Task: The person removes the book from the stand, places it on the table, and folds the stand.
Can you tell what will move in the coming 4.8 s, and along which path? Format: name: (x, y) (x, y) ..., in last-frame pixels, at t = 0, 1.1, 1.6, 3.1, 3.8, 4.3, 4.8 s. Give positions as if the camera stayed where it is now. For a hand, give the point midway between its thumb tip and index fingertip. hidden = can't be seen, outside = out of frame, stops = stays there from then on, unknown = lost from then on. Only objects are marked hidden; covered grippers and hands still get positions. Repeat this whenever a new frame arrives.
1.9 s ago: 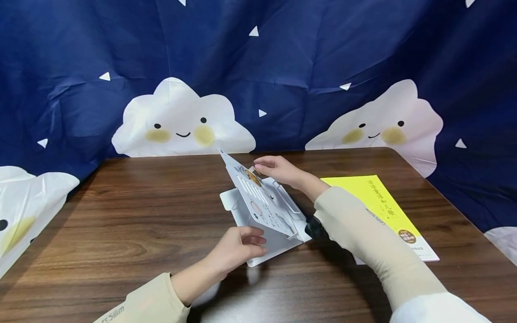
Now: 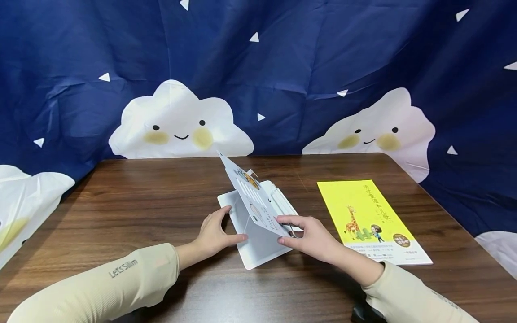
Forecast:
white folding book stand: (261, 213) (262, 210) (265, 207) (269, 207) stops
right hand: (282, 230) (287, 226) (292, 224) (299, 219) stops

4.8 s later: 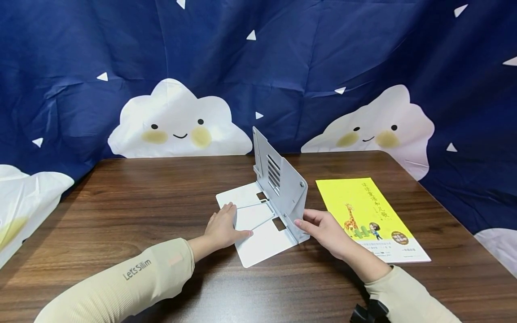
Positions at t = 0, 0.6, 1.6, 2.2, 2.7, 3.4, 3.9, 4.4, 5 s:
white folding book stand: (267, 205) (267, 206) (267, 206) (267, 206) (266, 206) (264, 207) (261, 208) (255, 211) (250, 214)
right hand: (297, 217) (298, 218) (297, 218) (296, 218) (294, 219) (290, 222) (285, 225) (281, 230) (276, 235)

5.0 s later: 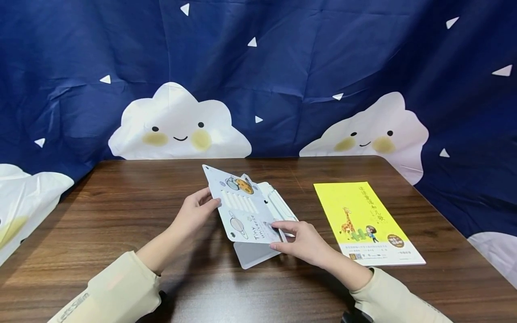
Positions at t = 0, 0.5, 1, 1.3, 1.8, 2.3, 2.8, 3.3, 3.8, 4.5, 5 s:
white folding book stand: (250, 215) (246, 219) (245, 223) (246, 224) (246, 226) (246, 226) (248, 224) (249, 223) (248, 221) stops
left hand: (225, 194) (217, 213) (215, 224) (214, 227) (213, 233) (212, 236) (211, 233) (211, 228) (212, 223) (213, 216) (212, 215)
right hand: (276, 236) (273, 241) (281, 224) (293, 216) (297, 227) (298, 229) (299, 230) (300, 234) stops

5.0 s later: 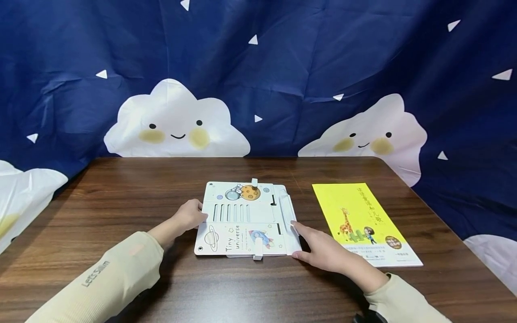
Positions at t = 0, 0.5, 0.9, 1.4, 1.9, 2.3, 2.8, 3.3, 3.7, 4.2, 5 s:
right hand: (297, 236) (291, 236) (285, 241) (282, 243) (273, 244) (268, 246) (268, 245) (269, 248) (269, 197) (257, 183) (255, 184)

